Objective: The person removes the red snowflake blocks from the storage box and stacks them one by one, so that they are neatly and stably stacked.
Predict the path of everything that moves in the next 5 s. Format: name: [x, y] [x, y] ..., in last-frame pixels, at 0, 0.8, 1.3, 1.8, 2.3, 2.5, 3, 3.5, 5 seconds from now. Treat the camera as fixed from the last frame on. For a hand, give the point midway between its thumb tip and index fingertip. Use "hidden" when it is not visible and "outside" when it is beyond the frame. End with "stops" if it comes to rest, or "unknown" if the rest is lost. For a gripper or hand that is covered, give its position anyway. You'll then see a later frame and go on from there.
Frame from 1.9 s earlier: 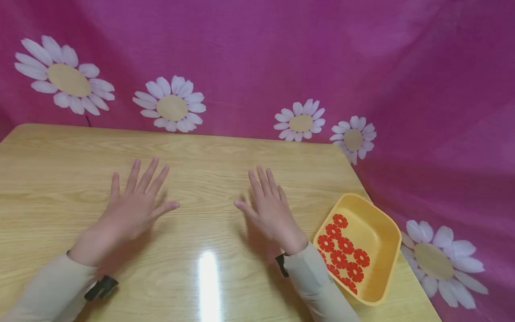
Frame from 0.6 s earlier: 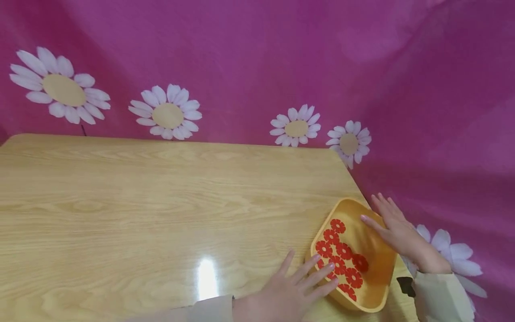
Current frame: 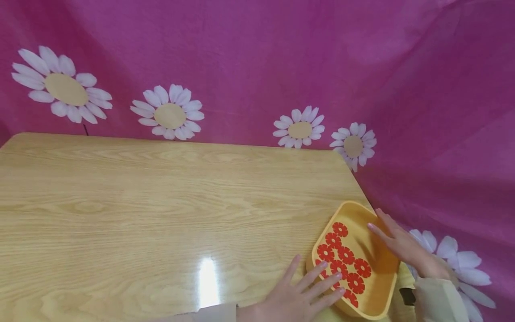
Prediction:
yellow storage box: [356, 259] [322, 244] [287, 229] [257, 217] [226, 211] [215, 209] [210, 209] stops
red snowflake block: [340, 230] [316, 218] [294, 210] [269, 204] [247, 202] [239, 201] [234, 199] [234, 199] [229, 204]
red snowflake block: [363, 268] [331, 256] [298, 246] [261, 237] [230, 232] [220, 231] stops
red snowflake block: [346, 255] [317, 241] [287, 231] [255, 220] [228, 216] [219, 215] [213, 213] stops
red snowflake block: [333, 240] [307, 227] [282, 216] [254, 206] [231, 202] [223, 201] [216, 199] stops
red snowflake block: [356, 284] [321, 268] [283, 254] [243, 240] [210, 233] [200, 231] stops
right hand: [371, 214] [349, 209] [328, 210] [302, 213] [280, 215] [273, 215] [267, 212] [254, 188] [228, 201]

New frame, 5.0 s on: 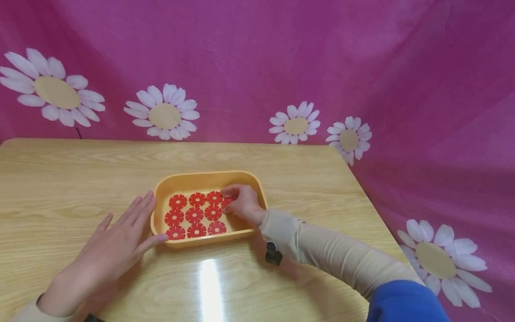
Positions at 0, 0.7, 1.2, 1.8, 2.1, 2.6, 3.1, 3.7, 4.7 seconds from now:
red snowflake block: [228, 202] [229, 202] [261, 179] [297, 202] [296, 206] stops
right hand: [226, 200] [224, 202] [255, 174] [292, 195] [294, 194] [279, 183] [230, 203] [220, 220] [221, 223]

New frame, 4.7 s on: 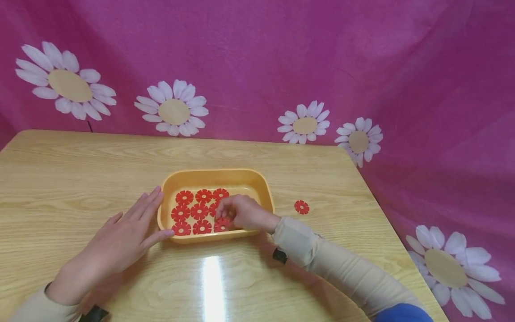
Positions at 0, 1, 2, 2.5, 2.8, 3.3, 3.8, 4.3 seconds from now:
red snowflake block: [223, 224] [236, 205] [301, 203] stops
right hand: [226, 221] [240, 201] [301, 197] [304, 200] [305, 197] [277, 181] [236, 188] [220, 203]

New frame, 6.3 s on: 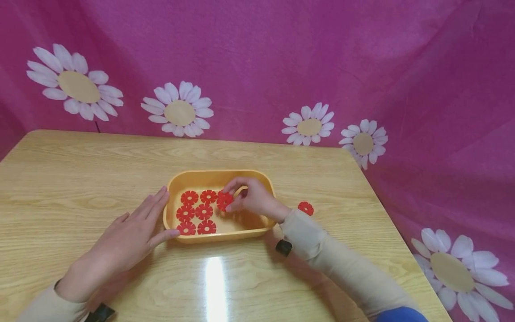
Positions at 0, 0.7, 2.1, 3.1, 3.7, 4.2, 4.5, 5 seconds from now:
red snowflake block: [225, 203] [294, 187] [305, 208] stops
red snowflake block: [223, 193] [223, 193] [223, 193] [223, 193] [225, 195] [230, 200] [229, 199] [234, 193]
right hand: [230, 200] [297, 184] [292, 186] [232, 190] [229, 194] [231, 199] [231, 199] [235, 193]

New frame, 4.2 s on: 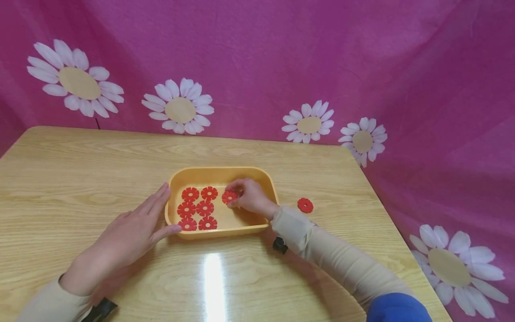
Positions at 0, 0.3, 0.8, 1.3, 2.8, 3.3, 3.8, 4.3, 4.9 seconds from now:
red snowflake block: [230, 197] [229, 196] [235, 190] [280, 180] [305, 205] stops
right hand: [231, 196] [231, 196] [236, 190] [279, 178] [295, 193] [251, 190] [213, 212] [213, 217] [213, 219]

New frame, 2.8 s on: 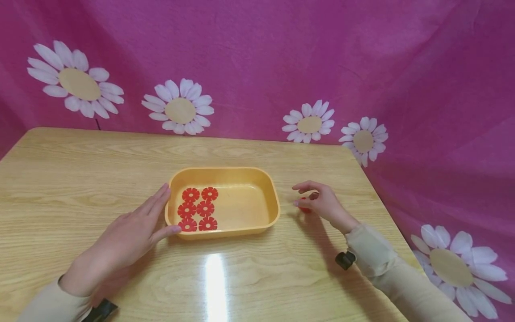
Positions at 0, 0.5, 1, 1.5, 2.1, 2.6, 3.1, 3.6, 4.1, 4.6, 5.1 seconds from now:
red snowflake block: [208, 224] [208, 224] [208, 224] [208, 224] [207, 224] [210, 225] [212, 224] [217, 213] [265, 181] [301, 190] [306, 202]
right hand: [295, 193] [251, 190] [213, 213] [213, 217] [213, 219] [215, 219] [218, 218] [224, 205] [270, 176] [305, 183] [311, 194]

